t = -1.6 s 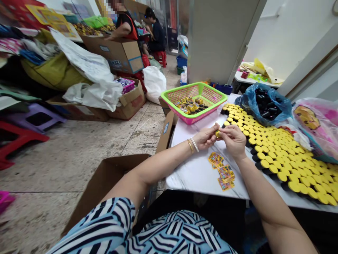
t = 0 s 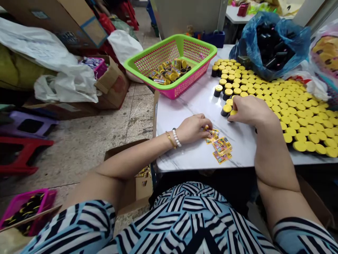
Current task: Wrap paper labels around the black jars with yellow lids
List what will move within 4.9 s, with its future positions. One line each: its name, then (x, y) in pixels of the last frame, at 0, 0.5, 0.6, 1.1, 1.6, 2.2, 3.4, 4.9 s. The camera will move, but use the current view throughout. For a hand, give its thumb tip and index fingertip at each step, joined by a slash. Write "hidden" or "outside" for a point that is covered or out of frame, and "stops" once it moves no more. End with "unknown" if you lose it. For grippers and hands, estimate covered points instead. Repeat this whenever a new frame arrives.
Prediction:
black jar with yellow lid: (227, 110) (212, 118) stops
yellow printed label: (210, 132) (206, 119) (207, 118) (184, 141) (187, 142) (192, 127) (191, 127) (177, 140)
left hand: (211, 135)/(211, 129) (203, 118)/(203, 117) (204, 117)/(206, 114) (197, 121)/(201, 119) (191, 142)/(191, 141) (188, 112)/(194, 134) (191, 129)/(188, 128) (182, 137)/(174, 131)
right hand: (227, 118)/(234, 110) (211, 110)/(213, 106) (210, 103)/(215, 109) (192, 125)/(200, 130) (195, 112)/(200, 117) (194, 123)/(197, 122) (193, 123)/(195, 123) (182, 139)/(191, 144)

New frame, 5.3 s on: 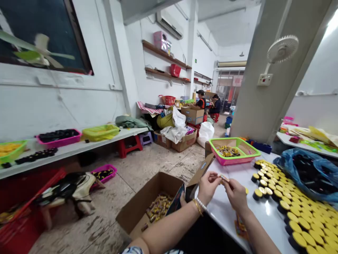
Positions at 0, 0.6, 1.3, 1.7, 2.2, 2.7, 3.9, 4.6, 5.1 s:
black jar with yellow lid: (246, 191) (246, 191) (245, 189) (297, 171) (244, 169) (241, 173) (238, 172) (234, 172) (234, 174)
yellow printed label: (222, 179) (227, 173) (231, 168) (236, 170) (235, 169) (236, 170) (237, 170) (233, 170) (234, 172)
left hand: (225, 178)/(223, 179) (227, 180)/(227, 181) (233, 165)/(233, 168) (237, 167)/(238, 170) (235, 168)/(234, 168) (236, 167)/(235, 170) (236, 170)/(236, 169) (237, 171)/(236, 170) (234, 166)/(235, 173)
right hand: (224, 181)/(226, 189) (226, 180)/(224, 185) (242, 188)/(242, 184) (277, 170)/(281, 168) (244, 168)/(245, 166) (239, 171)/(243, 171) (242, 171)/(245, 166) (235, 173)/(237, 169) (235, 174)/(237, 171)

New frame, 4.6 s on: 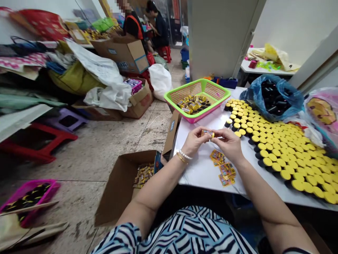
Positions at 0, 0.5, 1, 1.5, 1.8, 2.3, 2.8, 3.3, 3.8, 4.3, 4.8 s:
black jar with yellow lid: (209, 134) (209, 137) (208, 138) (204, 126) hidden hidden hidden hidden hidden hidden hidden
black jar with yellow lid: (233, 139) (233, 139) (233, 139) (233, 139) (233, 139) (233, 139) (233, 139) (233, 139) (233, 139) (233, 139) (222, 139)
yellow printed label: (207, 134) (208, 136) (207, 137) (203, 125) hidden hidden hidden hidden hidden hidden hidden
yellow printed label: hidden hidden hidden hidden hidden (220, 157) (216, 147) (213, 139) (209, 141) (208, 141) (205, 140)
left hand: (212, 135)/(210, 131) (207, 129)/(209, 135) (208, 130)/(210, 138) (208, 123)/(205, 126) (205, 107)/(198, 101) (219, 157)/(221, 155) (213, 145)/(217, 144) (206, 139)/(204, 137) (205, 140)/(207, 142) (207, 142)/(206, 143) (202, 141)/(204, 140)
right hand: (211, 137)/(212, 131) (211, 140)/(212, 134) (211, 140)/(211, 136) (228, 129)/(227, 124) (235, 128)/(237, 128) (227, 139)/(232, 134) (221, 135)/(224, 133) (212, 138)/(215, 144) (211, 138)/(212, 147) (206, 145)/(210, 148) (221, 141)/(219, 135)

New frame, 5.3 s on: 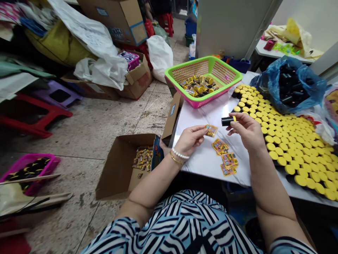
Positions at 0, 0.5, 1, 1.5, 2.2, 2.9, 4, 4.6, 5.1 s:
black jar with yellow lid: (228, 121) (229, 130) (233, 130) hidden hidden (228, 131) (217, 127) (217, 123) (212, 124)
yellow printed label: (211, 131) (214, 140) hidden hidden (214, 128) (209, 125) (210, 128) (215, 122) (210, 123)
left hand: (209, 129)/(210, 128) (214, 139)/(218, 139) (218, 143)/(220, 143) (216, 141)/(217, 132) (215, 129)/(212, 129) (208, 125)/(205, 125) (208, 123)/(207, 128) (224, 125)/(221, 120) (217, 125)/(216, 123)
right hand: (230, 122)/(229, 115) (227, 125)/(228, 118) (216, 140)/(213, 133) (215, 143)/(215, 144) (217, 133)/(216, 132) (224, 130)/(223, 124) (218, 130)/(220, 122) (223, 130)/(224, 117) (214, 130)/(217, 125)

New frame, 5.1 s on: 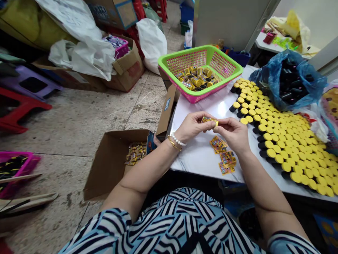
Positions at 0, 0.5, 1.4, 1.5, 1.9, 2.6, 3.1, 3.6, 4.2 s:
black jar with yellow lid: (212, 123) (213, 121) (209, 125) (212, 128) (213, 127) (212, 126) (206, 126) (213, 82) hidden
yellow printed label: (209, 121) (210, 120) (209, 123) (211, 127) (212, 125) (211, 125) (206, 124) (212, 81) hidden
left hand: (218, 124)/(216, 122) (216, 123)/(213, 121) (211, 112)/(212, 126) (213, 115)/(212, 127) (215, 117)/(212, 128) (214, 116)/(211, 128) (209, 111)/(203, 129) (213, 117)/(210, 124) (219, 146)/(221, 141)
right hand: (213, 129)/(216, 124) (214, 129)/(218, 121) (215, 127)/(217, 126) (214, 128)/(216, 123) (215, 131)/(216, 126) (215, 129)/(216, 125) (207, 131)/(207, 124) (207, 85)/(210, 75) (223, 124)/(221, 123)

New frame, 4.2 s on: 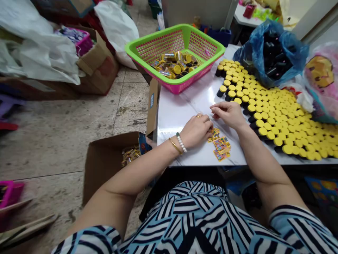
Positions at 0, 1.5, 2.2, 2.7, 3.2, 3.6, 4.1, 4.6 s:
yellow printed label: hidden (207, 126) (201, 129) (199, 129) (201, 127) (200, 127) (195, 124) (195, 124)
yellow printed label: hidden (214, 135) (205, 128) (204, 127) (223, 111) (208, 129) (197, 139) (198, 141)
left hand: (211, 132)/(212, 128) (210, 121)/(202, 113) (203, 134)/(207, 121) (203, 135)/(203, 121) (217, 112)/(212, 115) (207, 114)/(203, 116) (195, 95)/(195, 99) (198, 96)/(197, 100)
right hand: (211, 109)/(210, 108) (216, 110)/(213, 106) (214, 132)/(213, 132) (214, 131)/(214, 132) (221, 110)/(221, 101) (225, 104)/(223, 100) (200, 137)/(195, 136) (198, 142)/(196, 141)

